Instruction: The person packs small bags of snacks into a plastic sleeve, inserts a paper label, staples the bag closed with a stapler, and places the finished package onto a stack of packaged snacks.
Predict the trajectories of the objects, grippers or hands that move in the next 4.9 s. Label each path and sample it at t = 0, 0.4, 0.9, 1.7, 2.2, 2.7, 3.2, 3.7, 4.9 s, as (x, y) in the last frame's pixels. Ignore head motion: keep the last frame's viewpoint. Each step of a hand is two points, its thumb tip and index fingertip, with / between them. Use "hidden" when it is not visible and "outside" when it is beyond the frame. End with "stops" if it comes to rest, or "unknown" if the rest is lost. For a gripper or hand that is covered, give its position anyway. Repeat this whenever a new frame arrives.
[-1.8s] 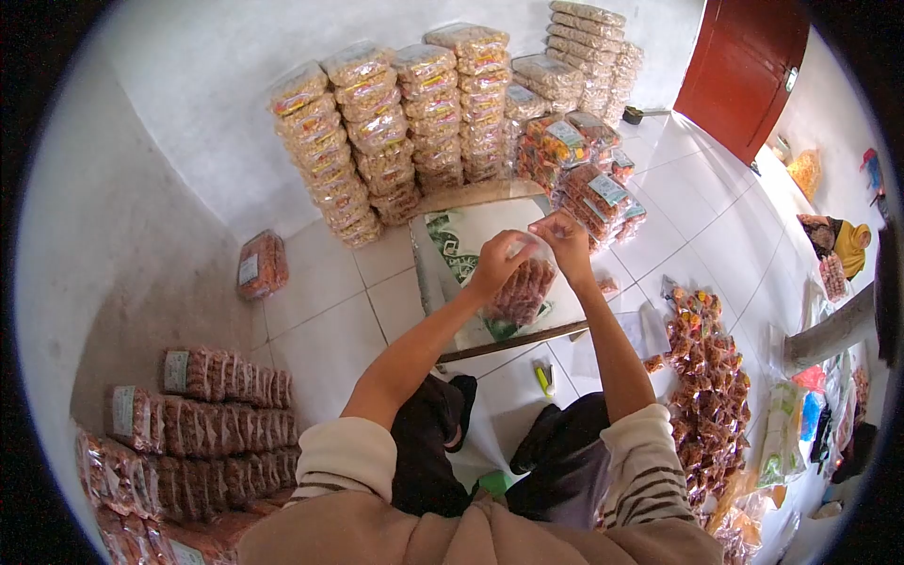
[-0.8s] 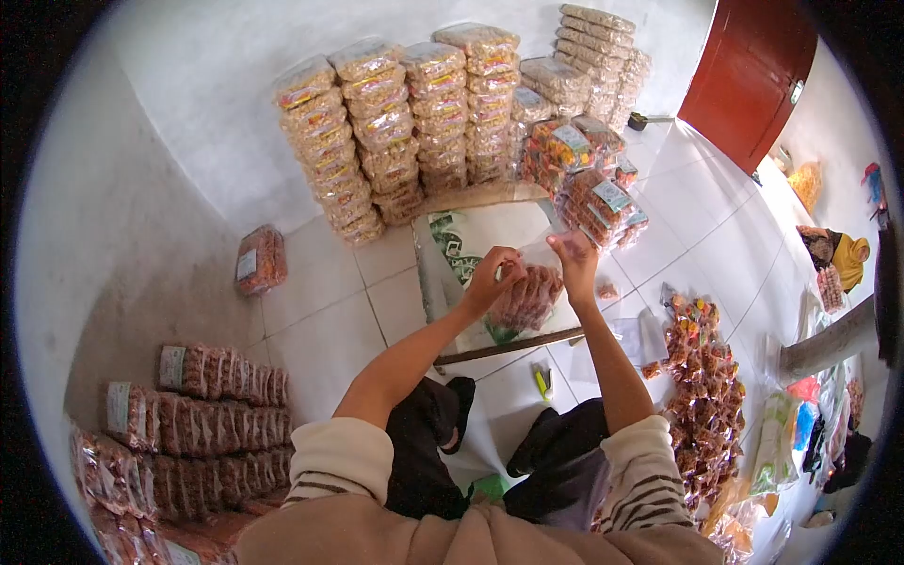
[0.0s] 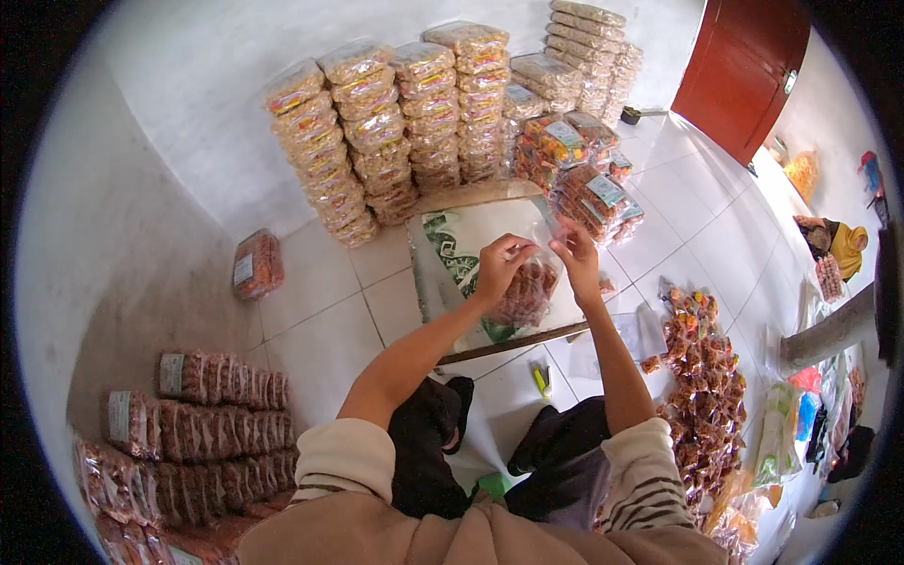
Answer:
left hand: (534, 250)/(531, 248) (523, 239)/(520, 237) (526, 241)/(522, 238) (533, 247)/(517, 227) (534, 249)/(523, 230) (539, 238)/(523, 224) (528, 259)/(515, 240) (513, 266)/(506, 245) (541, 238)/(527, 240)
right hand: (546, 247)/(556, 233) (538, 264)/(550, 250) (540, 260)/(551, 253) (542, 260)/(557, 248) (539, 256)/(541, 251) (547, 234)/(550, 228) (544, 227)/(545, 226) (546, 226)/(548, 227) (561, 239)/(554, 256)

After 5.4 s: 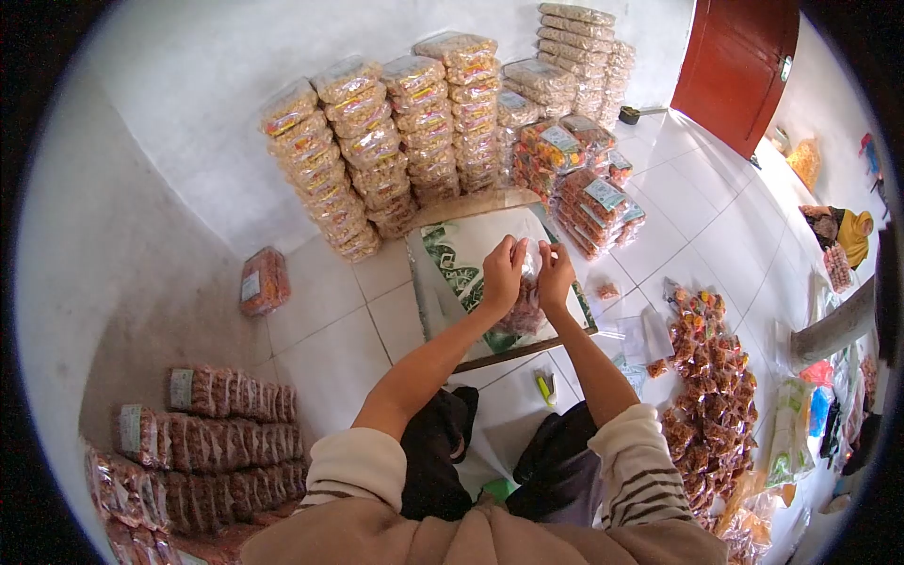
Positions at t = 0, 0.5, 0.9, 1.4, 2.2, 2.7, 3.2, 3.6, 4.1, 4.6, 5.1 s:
clear plastic package of brown snacks: (525, 302) (518, 305) (518, 306) (511, 303) (516, 302) (512, 303) (510, 303) (510, 293) (514, 287) stops
left hand: (525, 240)/(513, 254) (520, 237)/(511, 253) (517, 235)/(503, 245) (503, 259)/(481, 252) (513, 261)/(511, 261) (511, 260)/(512, 256) (514, 260)/(515, 260) (510, 252)/(509, 256) (506, 244)/(504, 251) (508, 252)/(505, 254) (510, 256)/(508, 261)
right hand: (546, 241)/(544, 256) (533, 285)/(535, 253) (523, 281)/(525, 258) (523, 278)/(524, 272) (521, 272)/(529, 265) (519, 271)/(526, 265) (526, 266)/(528, 261) (522, 260)/(531, 254) (534, 258)/(537, 253) (510, 247)/(515, 248) (514, 232)/(517, 234)

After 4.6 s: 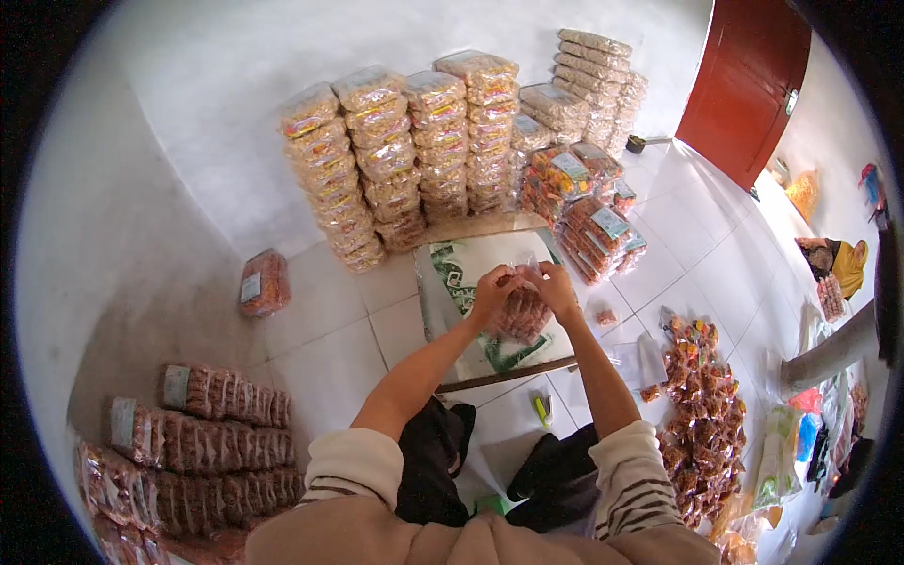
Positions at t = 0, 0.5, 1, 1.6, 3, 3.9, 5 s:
left hand: (521, 276)/(518, 277) (523, 280)/(520, 284) (521, 273)/(517, 279) (516, 269)/(515, 282) (526, 288)/(515, 254) (521, 273)/(513, 250) (525, 274)/(522, 260)
right hand: (523, 272)/(527, 272) (528, 257)/(530, 259) (541, 283)/(538, 279) (535, 284)/(536, 282) (530, 276)/(529, 274) (533, 276)/(535, 270) (535, 266)/(538, 269)

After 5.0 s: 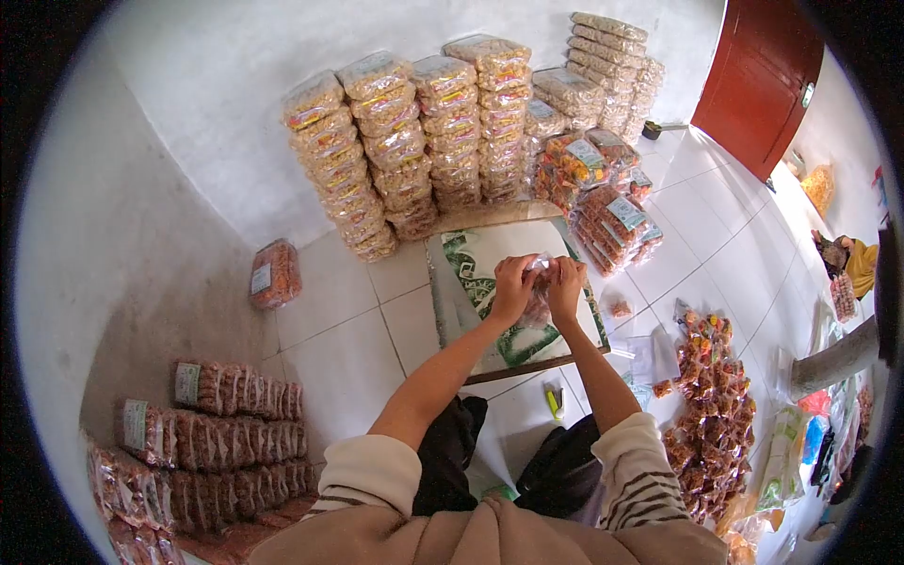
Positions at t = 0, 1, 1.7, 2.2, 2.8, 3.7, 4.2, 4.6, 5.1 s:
left hand: (539, 270)/(536, 255) (536, 263)/(531, 268) (542, 262)/(533, 266) (534, 265)/(528, 268) (533, 265)/(529, 270) (539, 274)/(529, 267) (542, 279)/(536, 271) stops
right hand: (549, 261)/(552, 264) (546, 253)/(549, 264) (560, 245)/(560, 258) (548, 266)/(550, 270) (544, 279)/(540, 261) (548, 274)/(545, 269) (548, 267)/(551, 269) (547, 277)/(547, 279) (553, 276)/(556, 281)

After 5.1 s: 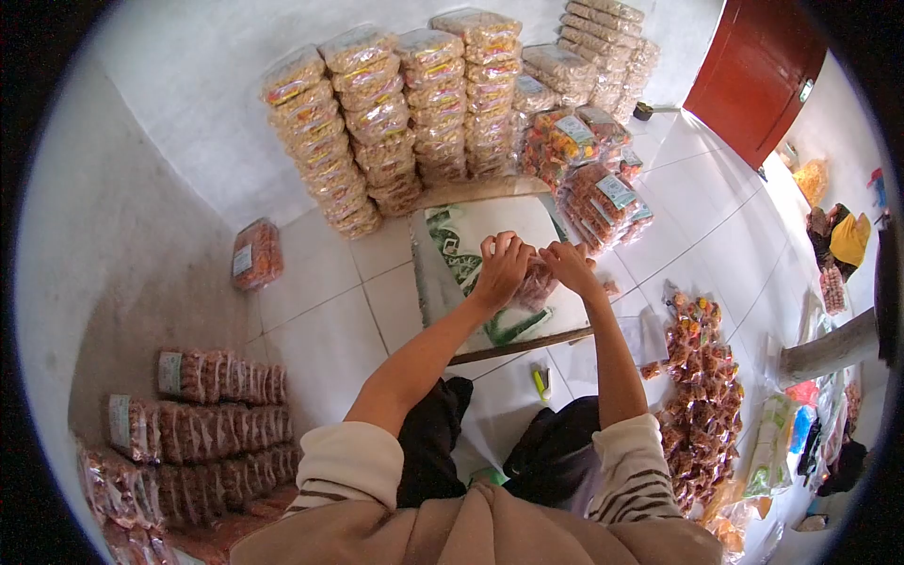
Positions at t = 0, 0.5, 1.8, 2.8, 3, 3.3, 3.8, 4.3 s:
clear plastic package of brown snacks: (535, 282) (537, 286) (520, 287) (528, 292) (530, 292) (530, 288) (521, 290) (514, 329)
left hand: (528, 259)/(529, 252) (532, 262)/(529, 253) (528, 262)/(519, 259) (518, 279)/(524, 265) (520, 277)/(522, 266) (522, 273)/(522, 264) (525, 275)/(519, 269) (512, 327)/(507, 336)
right hand: (541, 253)/(544, 259) (545, 265)/(547, 258) (544, 278)/(540, 268) (545, 282)/(540, 270) (546, 280)/(542, 269) (549, 277)/(544, 267) (540, 276)/(539, 270) (530, 353)/(527, 348)

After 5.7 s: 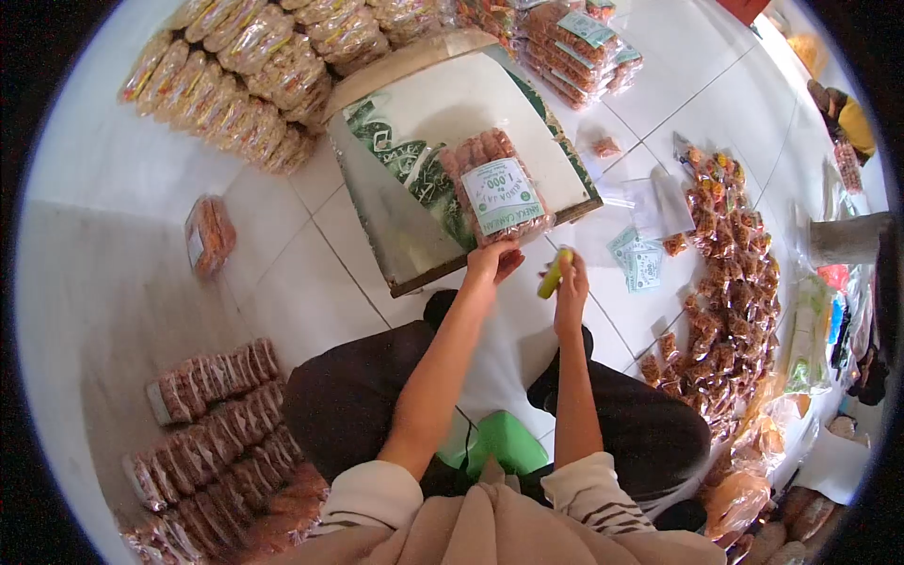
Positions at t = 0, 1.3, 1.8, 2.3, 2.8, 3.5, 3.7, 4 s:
clear plastic package of brown snacks: (496, 188) (487, 193) (487, 195) (491, 200) (490, 199) (493, 201) (553, 194) (697, 167)
yellow-green stapler: (554, 275) (517, 272) (511, 270) (559, 275) (557, 279) stops
left hand: (513, 240)/(512, 240) (509, 237)/(509, 239) (500, 244)/(506, 247) (500, 249)/(497, 251) (506, 251)/(490, 247) (486, 188)/(486, 202) (551, 181)/(545, 191) (725, 163)/(661, 123)
right hand: (562, 260)/(560, 253) (518, 243)/(511, 244) (512, 244)/(509, 247) (553, 256)/(545, 257) (550, 262)/(573, 253) (512, 193)/(518, 194) (580, 201)/(589, 175) (724, 241)/(727, 169)

